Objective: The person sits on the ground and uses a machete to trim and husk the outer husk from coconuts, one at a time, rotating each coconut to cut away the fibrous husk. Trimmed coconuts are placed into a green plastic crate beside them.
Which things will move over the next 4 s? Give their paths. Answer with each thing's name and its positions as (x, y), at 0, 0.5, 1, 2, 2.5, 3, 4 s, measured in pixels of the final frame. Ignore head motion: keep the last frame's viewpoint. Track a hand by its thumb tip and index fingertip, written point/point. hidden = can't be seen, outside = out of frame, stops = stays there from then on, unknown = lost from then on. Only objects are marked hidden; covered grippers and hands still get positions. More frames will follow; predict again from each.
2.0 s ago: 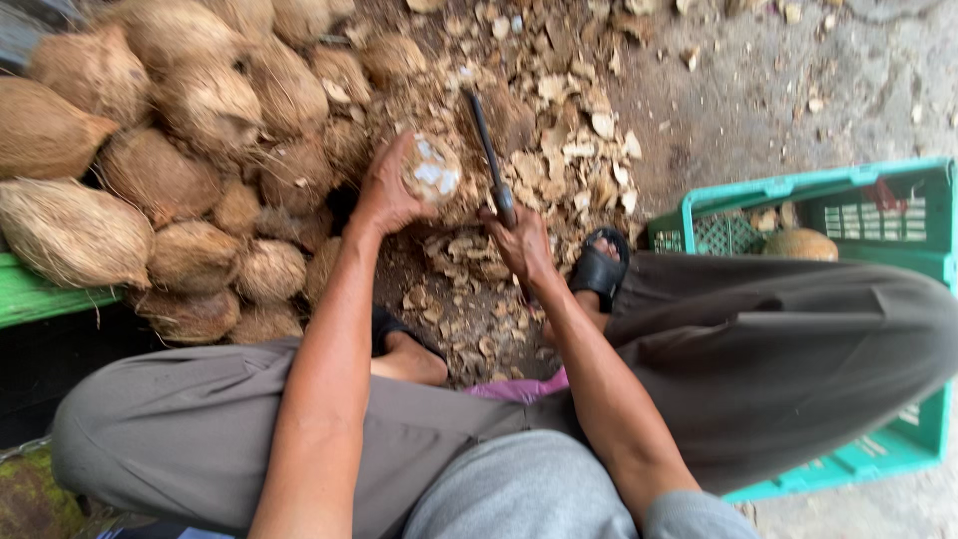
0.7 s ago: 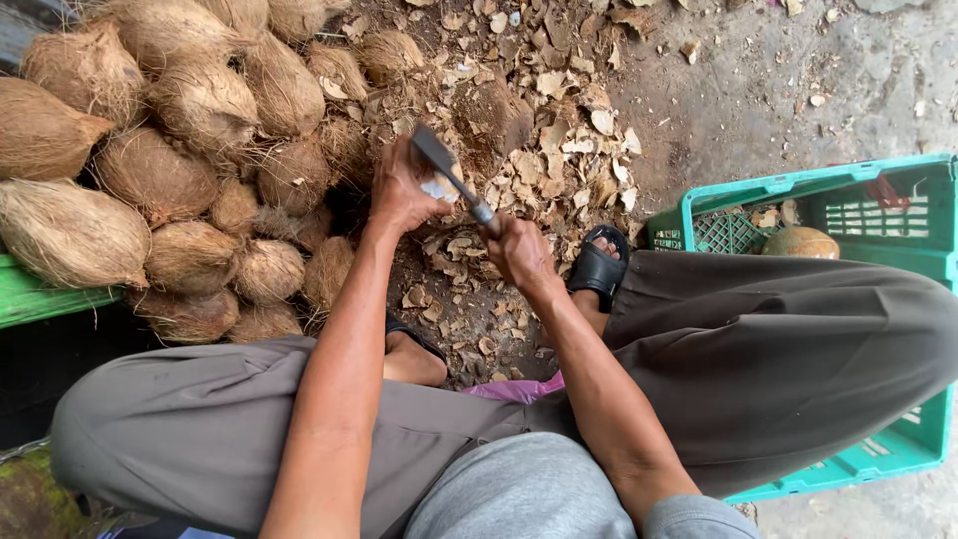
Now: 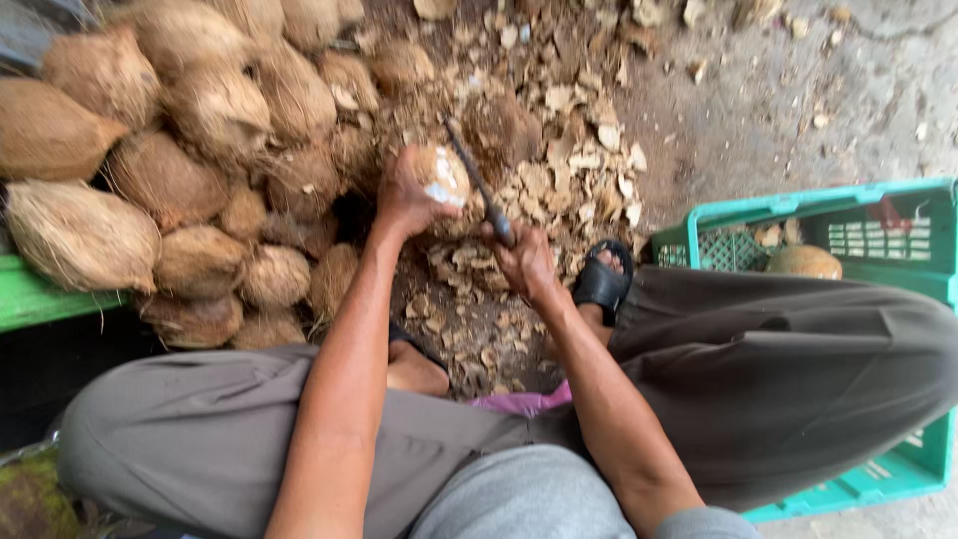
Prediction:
wooden-handled hatchet-like machete: (493, 213) (506, 211) (511, 185) (495, 188) stops
peeled coconut with white patches: (439, 180) (439, 182) (439, 179) (447, 176) (838, 250) (873, 417) hidden
left hand: (461, 213)/(417, 146) (461, 215)/(413, 138) (464, 222)/(422, 134) (473, 209)/(448, 134) (491, 143)/(441, 91) (301, 215)/(271, 229) (386, 269)/(322, 286)
right hand: (489, 226)/(499, 248) (498, 221)/(503, 244) (501, 212)/(507, 232) (513, 170)/(498, 145) outside/(937, 116) (892, 328)/(879, 323) (909, 151)/(928, 120)

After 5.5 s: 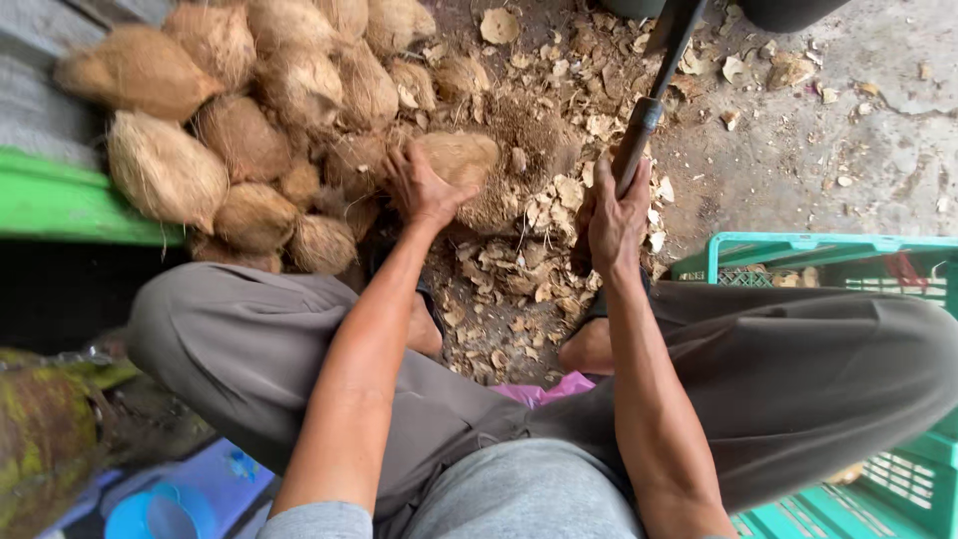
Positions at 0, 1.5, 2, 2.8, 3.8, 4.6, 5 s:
wooden-handled hatchet-like machete: (645, 115) (582, 194) (535, 226) (562, 192) (534, 231) (591, 193) (612, 170)
brown fibrous coconut: (454, 162) (489, 168) (482, 168) (487, 171) (476, 172) (486, 163) (481, 160)
left hand: (482, 190)/(413, 133) (469, 137)/(469, 168) (470, 142)/(469, 169) (458, 142)/(443, 145) (496, 156)/(461, 158) (481, 127)/(474, 135) (479, 134)/(472, 148)
right hand: (604, 161)/(611, 161) (554, 216)/(556, 240) (534, 240)/(531, 253) (548, 227)/(543, 239) (514, 254)/(529, 275) (544, 222)/(549, 242) (551, 212)/(558, 236)

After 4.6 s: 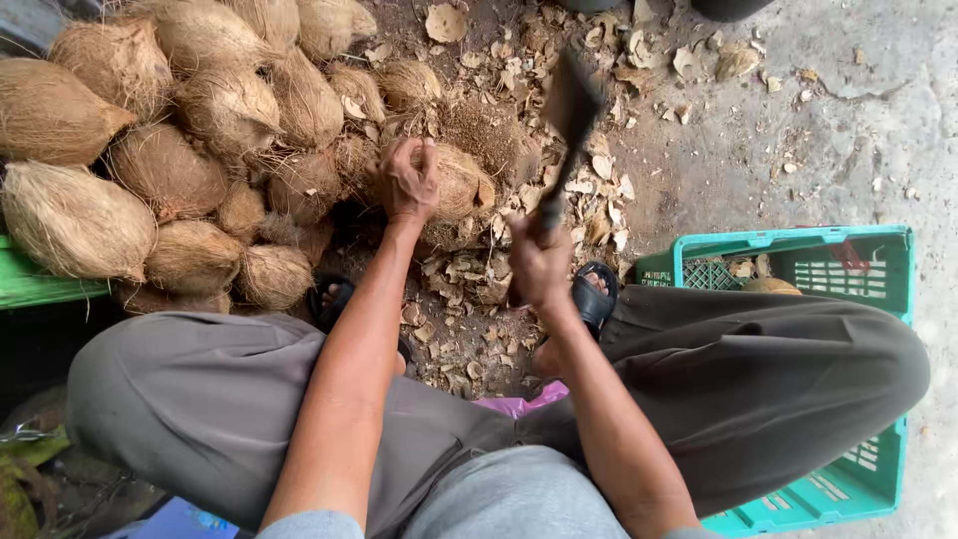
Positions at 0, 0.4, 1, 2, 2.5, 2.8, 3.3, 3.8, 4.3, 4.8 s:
wooden-handled hatchet-like machete: (554, 198) (574, 174) (499, 229) (491, 242) (589, 178) (514, 208) (495, 247) (504, 232) (523, 195) (519, 201)
brown fibrous coconut: (445, 184) (439, 178) (433, 177) (414, 193) (433, 185) (434, 189) (419, 199) (424, 199) (423, 200) (405, 179)
left hand: (433, 129)/(427, 137) (432, 135)/(425, 150) (432, 141)/(424, 144) (406, 153)/(345, 167) (407, 130)/(370, 155) (407, 135)/(367, 155) (407, 155)/(346, 177) (408, 154)/(388, 175) (437, 169)/(359, 170) (439, 179)/(371, 126)
right hand: (508, 225)/(514, 245) (514, 216)/(523, 239) (486, 252)/(489, 265) (484, 254)/(491, 275) (518, 220)/(531, 248) (489, 241)/(501, 262) (482, 272)/(497, 282) (489, 256)/(498, 272) (504, 227)/(518, 243) (513, 230)/(525, 218)

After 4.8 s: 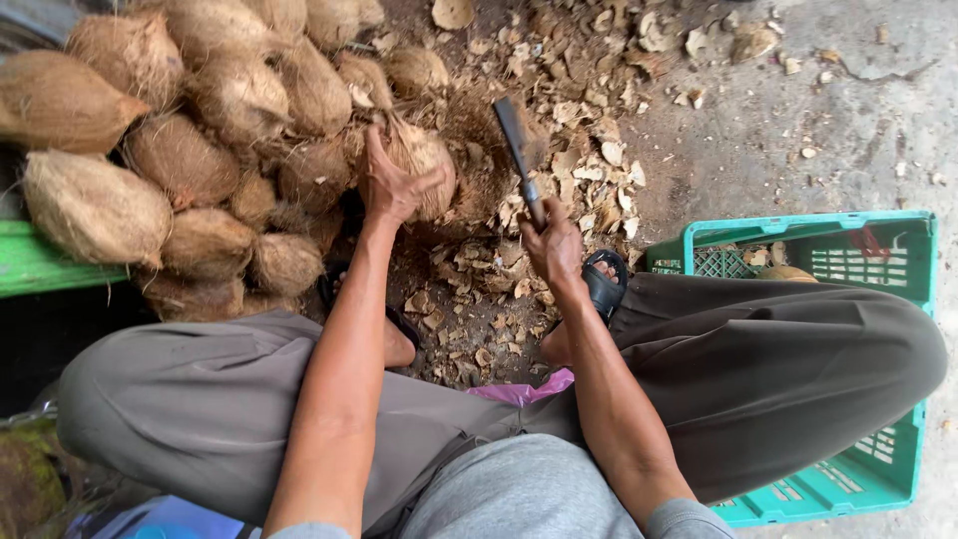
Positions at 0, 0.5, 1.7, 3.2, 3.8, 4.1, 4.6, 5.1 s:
wooden-handled hatchet-like machete: (528, 192) (492, 169) (507, 183) (587, 161) (501, 222) (507, 217) (556, 162) (549, 189)
brown fibrous coconut: (415, 171) (405, 174) (450, 163) (449, 168) (437, 168) (435, 172) (450, 189) (452, 186)
left hand: (448, 170)/(381, 118) (417, 172)/(361, 142) (486, 193)/(419, 124) (430, 126)/(433, 147) (432, 124)/(433, 139) (422, 123)/(426, 140) (431, 138)/(438, 157) (429, 132)/(435, 167)
right hand: (523, 221)/(534, 209) (478, 198)/(480, 163) outside (551, 206)/(552, 224) (483, 243)/(497, 262) (509, 237)/(513, 249) (536, 188)/(553, 209) (530, 224)/(541, 238)

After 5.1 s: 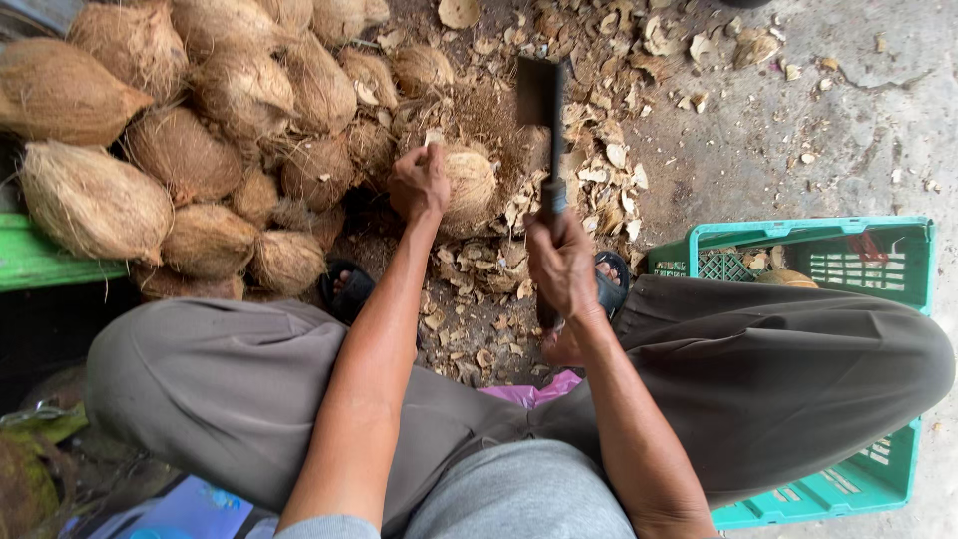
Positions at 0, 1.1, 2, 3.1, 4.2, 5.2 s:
wooden-handled hatchet-like machete: (554, 190) (506, 219) (535, 204) (506, 221) (529, 227) (516, 219)
left hand: (431, 132)/(436, 167) (435, 135)/(435, 168) (434, 144)/(438, 174) (442, 134)/(435, 166) (434, 134)/(437, 157) (440, 135)/(418, 148)
right hand: (533, 225)/(544, 239) (501, 239)/(507, 258) (516, 227)/(528, 252) (503, 238)/(511, 260) (507, 249)/(526, 265) (493, 240)/(506, 256)

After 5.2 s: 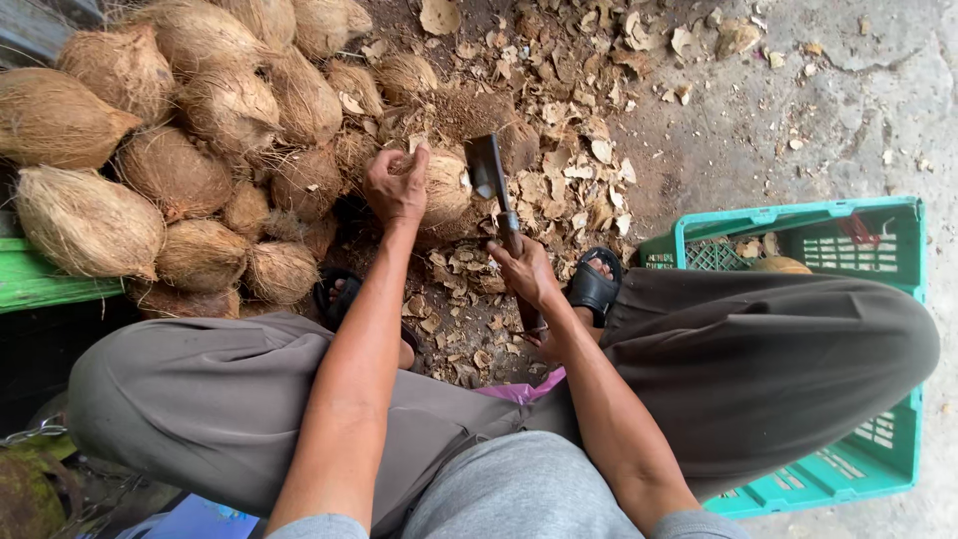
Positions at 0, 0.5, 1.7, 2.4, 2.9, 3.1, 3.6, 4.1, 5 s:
wooden-handled hatchet-like machete: (507, 220) (512, 196) (511, 203) (490, 218) (519, 198) (508, 215) stops
left hand: (428, 140)/(408, 155) (423, 147)/(389, 154) (417, 125)/(414, 155) (421, 126)/(414, 154) (424, 128)/(416, 156) (423, 132)/(417, 157) (424, 127)/(418, 155) (432, 143)/(421, 160) (428, 126)/(421, 144)
right hand: (487, 242)/(501, 257) (495, 225)/(508, 240) (495, 233)/(508, 255) (482, 237)/(495, 259) (497, 225)/(509, 242) (494, 231)/(501, 254) (489, 237)/(494, 257) (489, 237)/(505, 261) (487, 247)/(498, 266)

